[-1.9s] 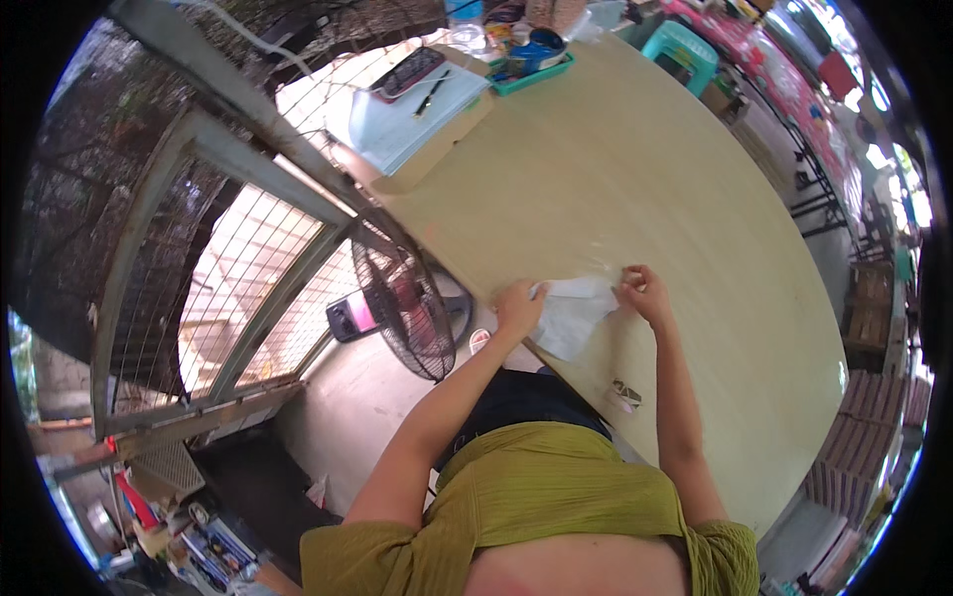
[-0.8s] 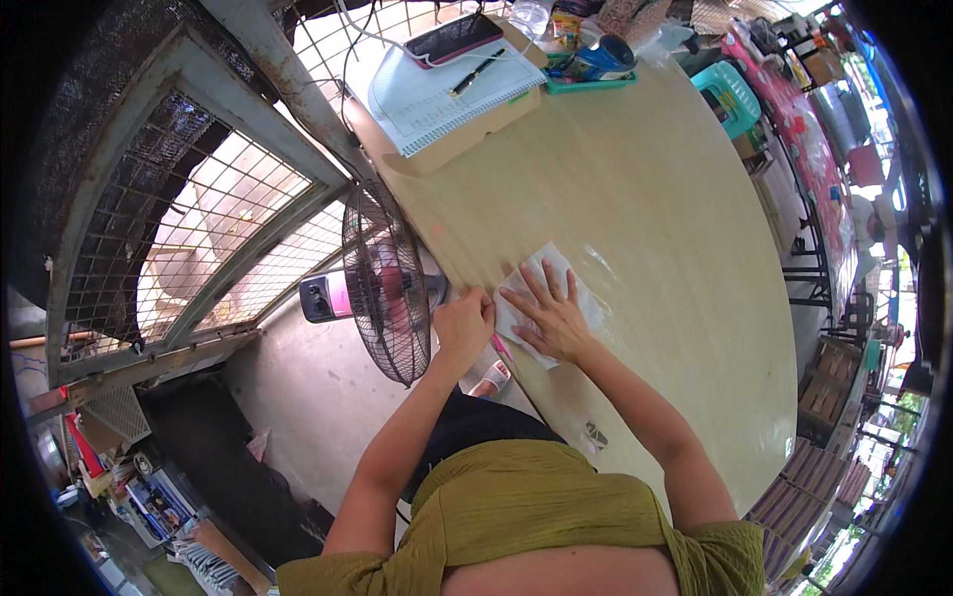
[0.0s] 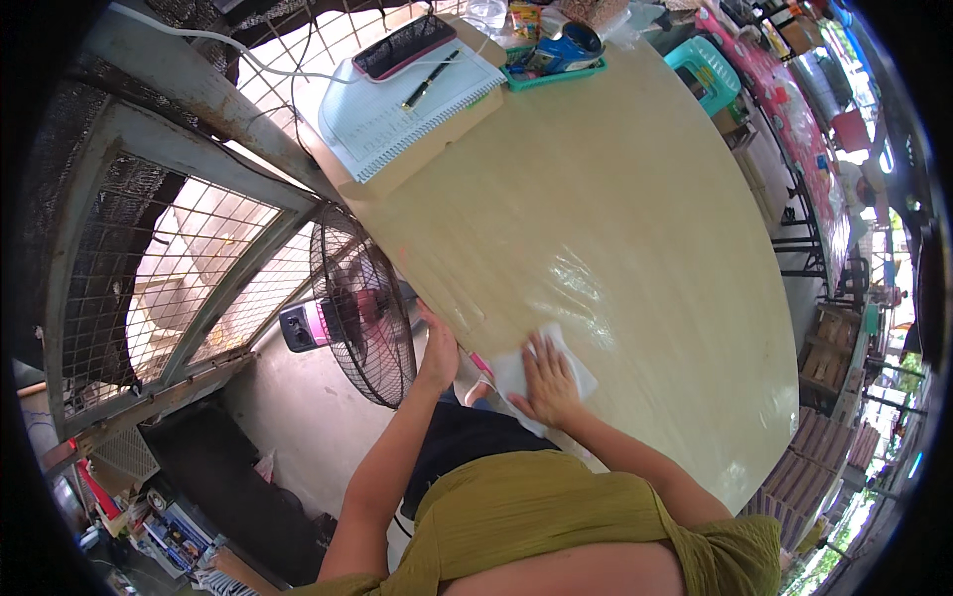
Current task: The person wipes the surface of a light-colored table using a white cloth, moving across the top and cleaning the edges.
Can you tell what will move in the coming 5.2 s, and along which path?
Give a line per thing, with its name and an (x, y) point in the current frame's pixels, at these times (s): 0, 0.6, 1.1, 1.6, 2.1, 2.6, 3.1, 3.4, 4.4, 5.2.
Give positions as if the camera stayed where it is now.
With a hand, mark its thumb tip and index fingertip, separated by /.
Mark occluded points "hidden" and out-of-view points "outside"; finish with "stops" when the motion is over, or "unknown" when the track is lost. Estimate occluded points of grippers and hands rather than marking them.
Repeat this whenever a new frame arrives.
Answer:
white cloth: (542, 378) (425, 230) (555, 390) (447, 228) (425, 226) (511, 162) (573, 152) (703, 237) (732, 217) (721, 226)
left hand: (427, 323)/(434, 296) (396, 329)/(439, 300) (415, 300)/(423, 282) (423, 302)/(421, 292) (428, 297)/(407, 290) (424, 295)/(402, 279) (411, 295)/(379, 284) (416, 291)/(381, 281) (522, 237)/(479, 217) (536, 230)/(504, 210)
right hand: (504, 392)/(523, 341) (388, 249)/(402, 193) (518, 395)/(543, 347) (416, 238)/(440, 185) (399, 234)/(420, 186) (484, 160)/(521, 131) (544, 146)/(581, 119) (692, 217)/(720, 217) (720, 196)/(741, 195) (710, 203)/(733, 203)

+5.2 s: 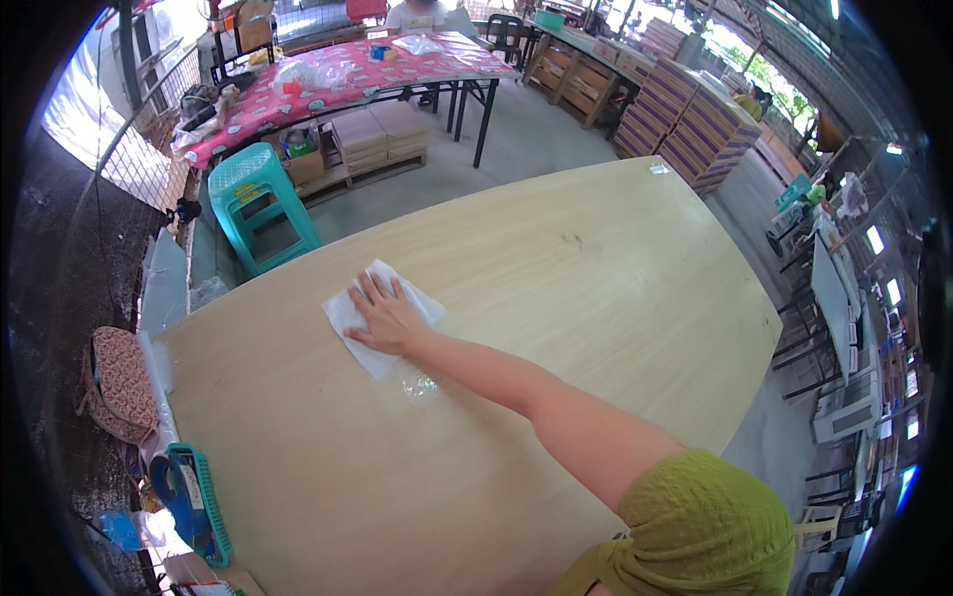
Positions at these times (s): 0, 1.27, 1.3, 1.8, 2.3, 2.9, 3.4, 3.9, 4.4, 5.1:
white cloth: (383, 317) hidden hidden (462, 451) (683, 437) (594, 498) (603, 476) (657, 469) (741, 385) (750, 360)
left hand: (366, 574)/(346, 581) (381, 583)/(365, 584) (380, 579)/(364, 580) (383, 575)/(367, 572) (422, 587)/(408, 585) outside unknown

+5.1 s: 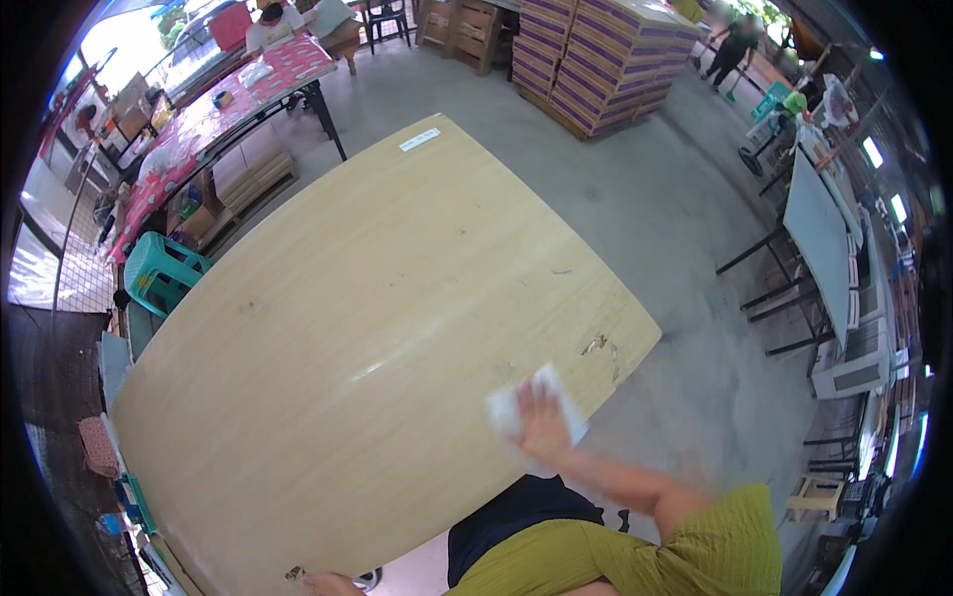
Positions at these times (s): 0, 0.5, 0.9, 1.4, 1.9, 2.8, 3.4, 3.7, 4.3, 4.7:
white cloth: (536, 417) (479, 293) (514, 408) (503, 210) (454, 461) (454, 448) (533, 364) (482, 344) (512, 412) (491, 304)
right hand: (510, 425)/(525, 380) (449, 312)/(462, 267) (485, 419)/(496, 373) (473, 216)/(490, 185) (449, 478)/(422, 445) (450, 466)/(432, 425) (509, 374)/(516, 330) (458, 362)/(457, 315) (492, 440)/(488, 391) (462, 325)/(469, 284)

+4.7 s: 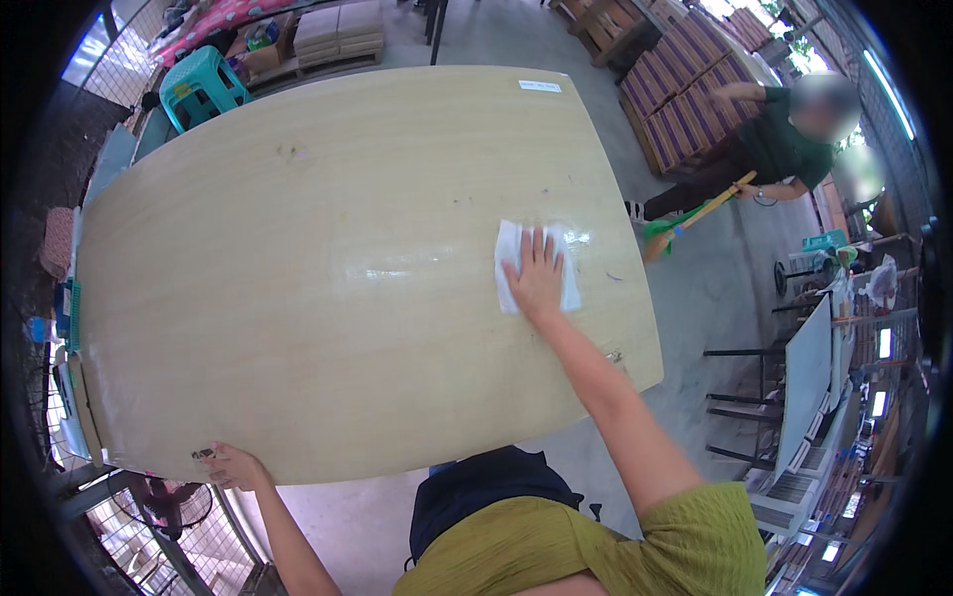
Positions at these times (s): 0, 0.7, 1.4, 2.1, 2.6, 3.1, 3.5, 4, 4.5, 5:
white cloth: (536, 268) (528, 240) (597, 285) (558, 380) (608, 262) (575, 342) (604, 259) (582, 296) (569, 357) (616, 263)
right hand: (499, 275)/(524, 239) (492, 245)/(514, 207) (572, 279)/(599, 249) (532, 382)/(556, 341) (584, 255)/(611, 232) (545, 343)/(570, 306) (577, 256)/(605, 234) (553, 290)/(581, 258) (541, 344)/(571, 313) (595, 244)/(623, 230)

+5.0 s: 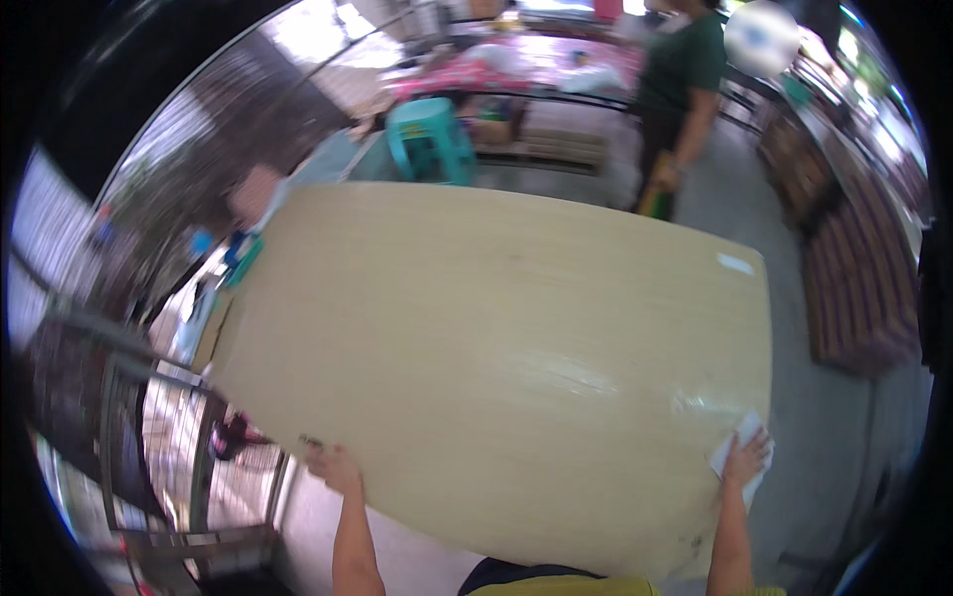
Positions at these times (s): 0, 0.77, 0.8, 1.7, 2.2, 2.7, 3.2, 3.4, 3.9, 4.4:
white cloth: (742, 456) (613, 466) (624, 455) (619, 487) (585, 368) (645, 458) (730, 392) (630, 388) (598, 517) (662, 549)
left hand: (334, 450)/(305, 453) (343, 460)/(311, 451) (344, 460)/(312, 451) (328, 403)/(289, 388) (338, 458)/(312, 454) (337, 460)/(320, 451) (338, 464)/(317, 456) (340, 465)/(320, 455) (526, 451)/(516, 410) (522, 461)/(485, 423)
right hand: (732, 433)/(760, 426) (588, 477)/(600, 438) (594, 465)/(608, 425) (583, 491)/(605, 455) (549, 370)/(572, 338) (615, 464)/(639, 430) (706, 371)/(735, 361) (595, 385)/(623, 356) (563, 521)/(580, 488) (641, 538)/(681, 524)

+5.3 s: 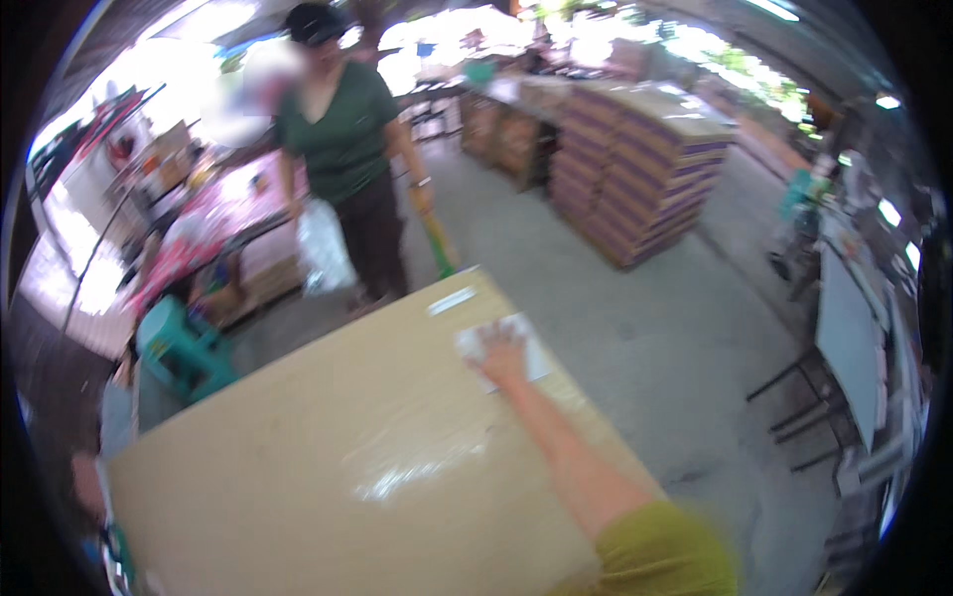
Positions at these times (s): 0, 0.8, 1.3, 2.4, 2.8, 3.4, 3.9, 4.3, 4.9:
white cloth: (500, 352) (414, 591) (416, 579) outside outside (501, 366) outside (442, 589) (614, 481)
right hand: (469, 360)/(483, 326) outside/(376, 592) outside/(380, 569) outside outside (469, 364)/(486, 336) outside outside/(417, 585) (591, 500)/(595, 461)

